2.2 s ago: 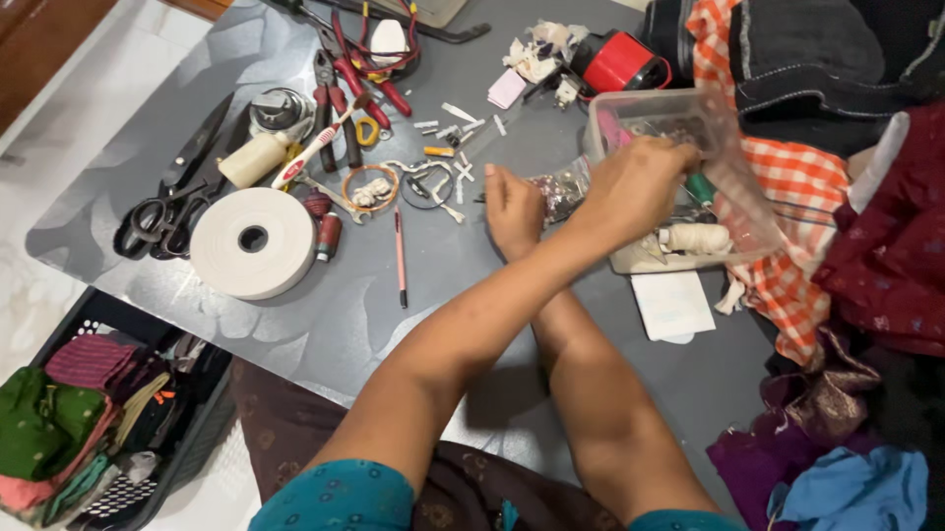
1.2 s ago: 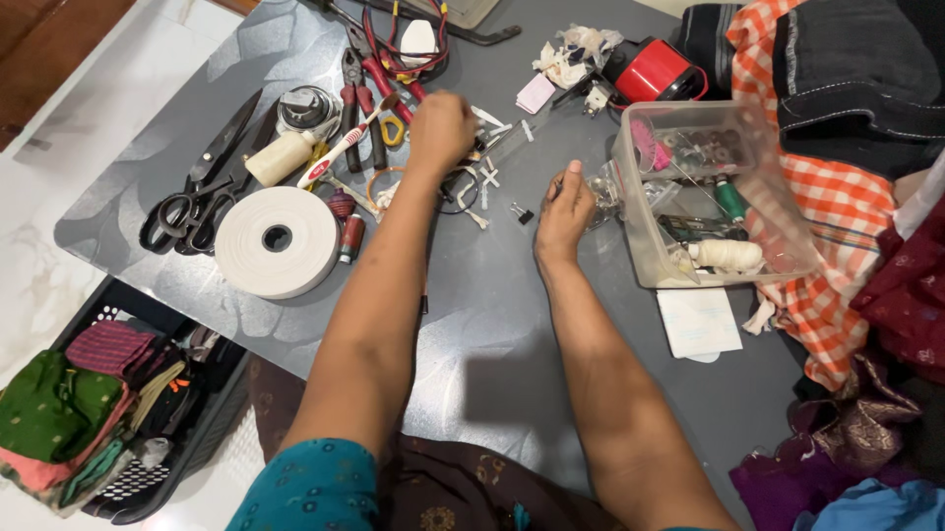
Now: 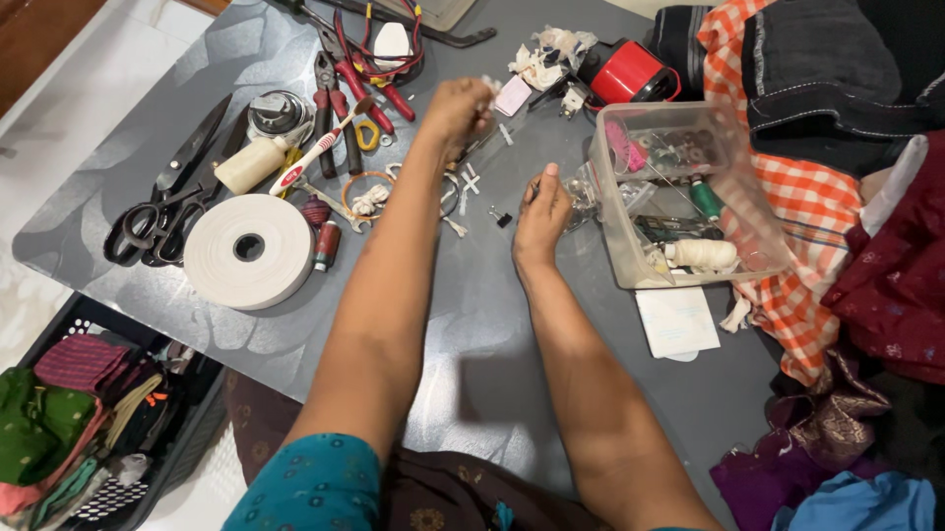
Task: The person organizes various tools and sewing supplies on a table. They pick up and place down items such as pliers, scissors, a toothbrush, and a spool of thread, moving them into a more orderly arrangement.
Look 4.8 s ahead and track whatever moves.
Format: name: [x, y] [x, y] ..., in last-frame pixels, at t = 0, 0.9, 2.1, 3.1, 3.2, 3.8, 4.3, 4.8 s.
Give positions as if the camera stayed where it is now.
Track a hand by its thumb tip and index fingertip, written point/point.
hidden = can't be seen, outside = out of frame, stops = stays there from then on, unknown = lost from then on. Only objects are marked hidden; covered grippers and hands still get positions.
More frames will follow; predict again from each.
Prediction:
clear zip bag of small metal parts: [582, 195] [582, 195] [582, 195] [572, 212] [571, 210] [564, 208] [578, 194] [578, 194]
bunch of small white plastic pieces: [489, 89] [461, 141] hidden hidden hidden hidden hidden [529, 204]
left hand: [493, 87]/[493, 96] [464, 126]/[470, 143] [473, 197]/[459, 189] [565, 201]/[551, 199] [561, 201]/[549, 197] [549, 187]/[542, 186] [547, 182]/[540, 186] [431, 158]/[429, 155]
right hand: [557, 169]/[531, 198] [561, 169]/[535, 198] [561, 172]/[536, 199] [632, 216]/[653, 231] [625, 218]/[641, 227] [684, 202]/[687, 187] [552, 183]/[510, 166] [553, 175]/[529, 195]

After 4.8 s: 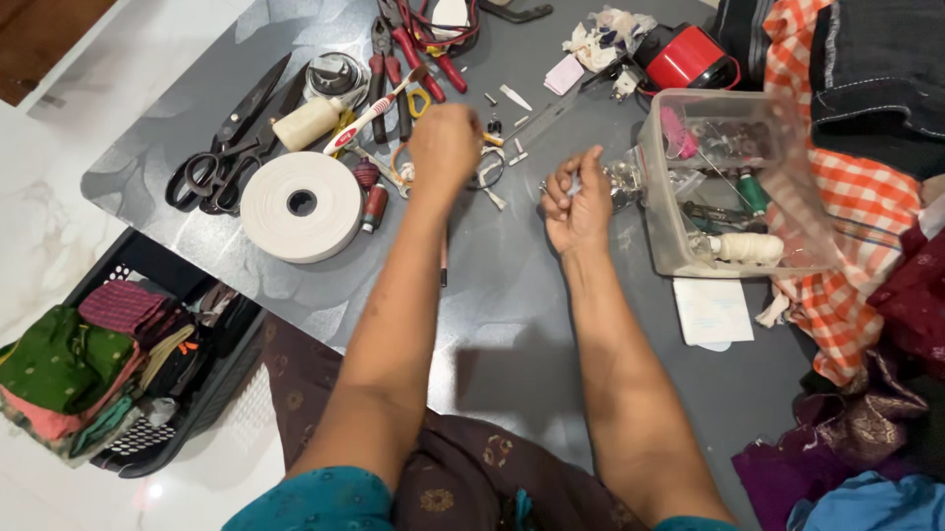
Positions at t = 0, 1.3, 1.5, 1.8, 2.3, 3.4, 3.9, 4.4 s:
yellow plastic loop: [418, 102] [418, 102] [418, 102] [418, 102] [418, 102] [417, 105] [579, 158] [598, 179]
white pointed plastic nozzle: [515, 97] [515, 97] [519, 108] [578, 134] [708, 192] [701, 230] stops
left hand: [478, 128]/[475, 124] [511, 104]/[514, 93] [507, 89]/[509, 86] [597, 81]/[596, 61] [710, 179]/[708, 158] [408, 107]/[403, 104] [570, 166]/[563, 160] [471, 135]/[474, 127]
right hand: [601, 154]/[574, 172] [609, 152]/[586, 178] [608, 152]/[585, 180] [605, 155]/[585, 182] [614, 158]/[588, 183] [609, 158]/[588, 185] [616, 159]/[584, 165] [611, 157]/[590, 173]

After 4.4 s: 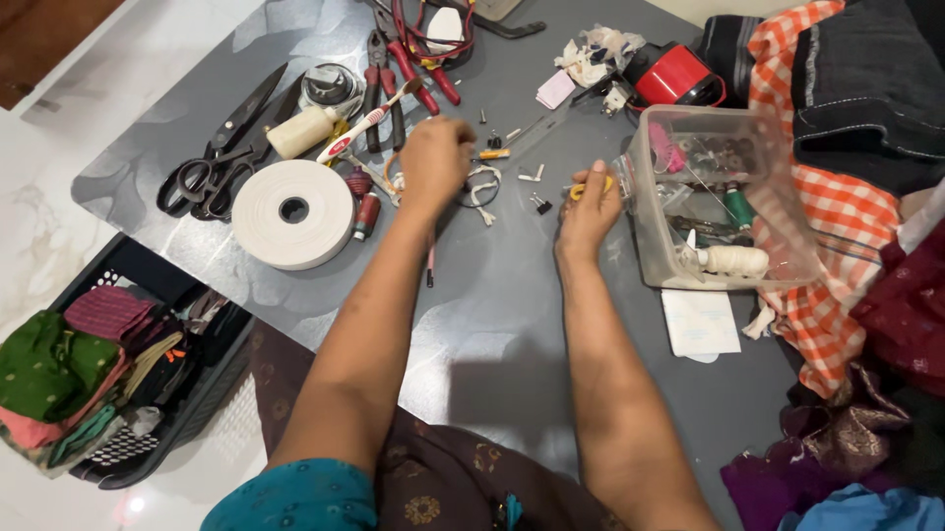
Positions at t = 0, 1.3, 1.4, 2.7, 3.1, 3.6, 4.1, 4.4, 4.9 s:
yellow plastic loop: [591, 186] [590, 190] [589, 188] [562, 190] [563, 184] [551, 193] [540, 201] [545, 201] [548, 198]
black binder clip: [542, 205] [571, 197] [570, 196] [567, 195] hidden hidden hidden hidden hidden
left hand: [467, 142]/[470, 134] [553, 206]/[556, 202] [538, 196]/[546, 190] [437, 122]/[448, 106] [434, 133]/[436, 130] [571, 143]/[576, 126] [644, 188]/[663, 174] [482, 110]/[491, 110] [450, 120]/[450, 117]
right hand: [603, 165]/[584, 181] [625, 169]/[596, 183] [623, 169]/[596, 182] [581, 161]/[567, 180] [547, 165]/[546, 190] [538, 168]/[536, 176] [549, 164]/[549, 181] [557, 166]/[547, 188] [562, 163]/[555, 188]

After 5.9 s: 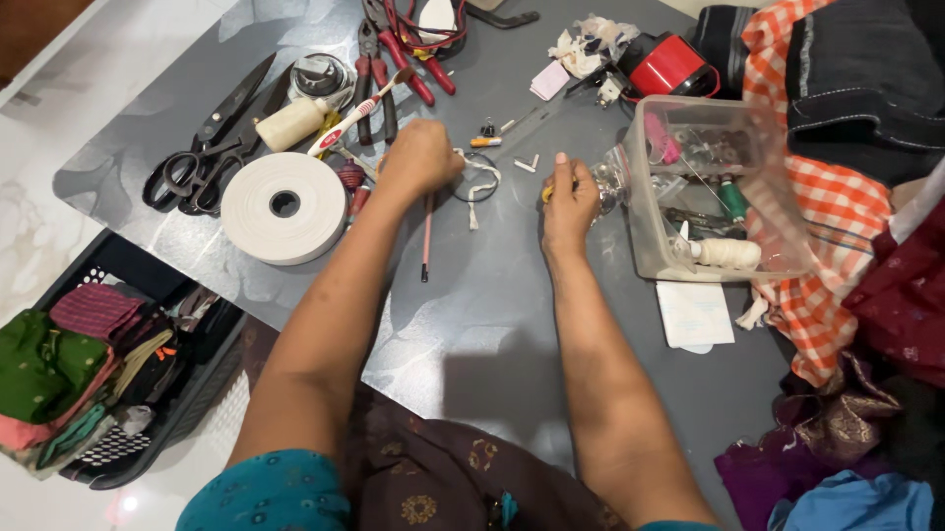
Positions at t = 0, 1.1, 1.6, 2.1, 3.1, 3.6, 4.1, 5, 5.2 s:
clear zip bag of small metal parts: [608, 180] [608, 180] [608, 180] [608, 180] [608, 180] [608, 180] [608, 180] [629, 155] [616, 150]
yellow plastic loop: [548, 192] [546, 192] [568, 188] [562, 187] [605, 176] [606, 178] [608, 177] [584, 185] [577, 185]
red and black cable with white plug: [431, 21] [431, 21] [431, 21] [429, 12] [497, 26] stops
small orange cylinder: [486, 142] [486, 142] [486, 142] [486, 142] hidden hidden [410, 130] stops
short white cord: [477, 174] [472, 162] [472, 162] [472, 162] [451, 153] [465, 201] [468, 179] stops
left hand: [452, 158]/[437, 153] [712, 234]/[710, 224] [573, 88]/[578, 77] [430, 54]/[432, 36] [515, 184]/[528, 153] [468, 148]/[465, 148] [487, 160]/[465, 137] [587, 166]/[601, 131] [577, 164]/[582, 130]
right hand: [562, 156]/[555, 182] [558, 160]/[551, 188] [587, 161]/[577, 183] [581, 153]/[569, 179] [600, 152]/[597, 171] [599, 157]/[604, 176] [601, 158]/[606, 179] [579, 162]/[582, 179] [574, 162]/[579, 180]

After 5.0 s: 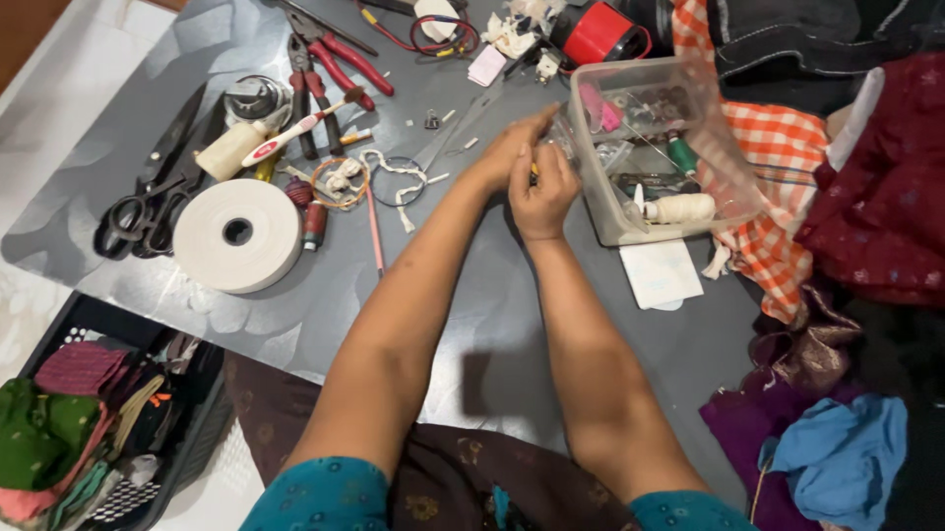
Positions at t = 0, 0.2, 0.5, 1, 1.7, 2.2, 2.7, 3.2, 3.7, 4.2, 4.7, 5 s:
clear zip bag of small metal parts: [558, 136] [546, 132] [564, 46] [768, 92] [513, 143] [469, 160] [476, 138] [478, 125] [486, 130] [475, 146] [478, 150] [484, 151]
yellow plastic loop: [533, 171] [527, 172] [536, 164] [538, 160] [554, 162] [535, 174] [529, 174] stops
red-handled pliers: [334, 56] [334, 56] [334, 56] [334, 56] [334, 56] [334, 56] [342, 75] [328, 61] stops
left hand: [541, 151]/[550, 114] [532, 150]/[532, 116] [535, 84]/[500, 37] [734, 122]/[747, 75] [507, 169]/[493, 134] [389, 59]/[381, 54] [346, 44]/[332, 39] [441, 58]/[443, 64] [458, 65]/[460, 60] [501, 114]/[509, 110] [502, 118]/[512, 105] [507, 129]/[517, 110]
right hand: [525, 149]/[531, 165] [519, 150]/[528, 167] [527, 146]/[531, 164] [528, 140]/[535, 163] [540, 143]/[545, 130] [527, 146]/[526, 146] [520, 149]/[519, 150] [520, 146]/[516, 146] stops

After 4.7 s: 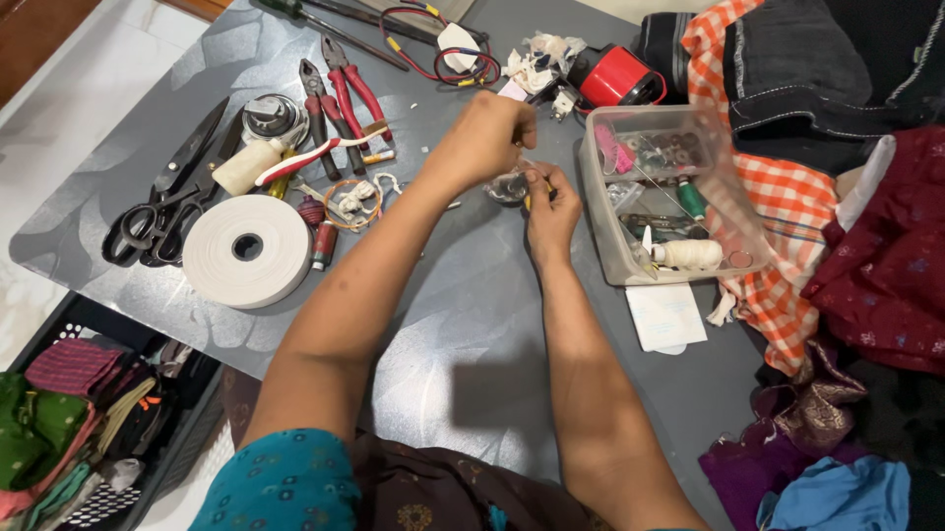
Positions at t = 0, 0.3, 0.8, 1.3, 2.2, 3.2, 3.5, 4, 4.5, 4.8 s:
clear zip bag of small metal parts: [506, 186] [511, 187] [531, 177] [535, 181] [535, 179] [540, 184] [536, 183] [533, 179] [510, 174] [515, 177]
yellow plastic loop: [532, 199] [532, 199] [551, 195] [554, 197] [554, 197] [554, 194] [556, 194] [560, 194] [544, 195] [563, 185]
left hand: [515, 148]/[525, 135] [520, 158]/[530, 141] [499, 140]/[500, 132] [505, 154]/[505, 143] [488, 167]/[488, 157] [539, 161]/[543, 157] [538, 150]/[534, 143] [520, 164]/[515, 150] [501, 151]/[511, 138] [514, 164]/[514, 138]
right hand: [531, 171]/[527, 167] [532, 171]/[527, 169] [562, 166]/[556, 161] [566, 166]/[561, 169] [565, 166]/[564, 161] [564, 165]/[559, 158] [566, 165]/[559, 160] [571, 165]/[564, 162] [545, 168]/[543, 162] [545, 166]/[542, 167]

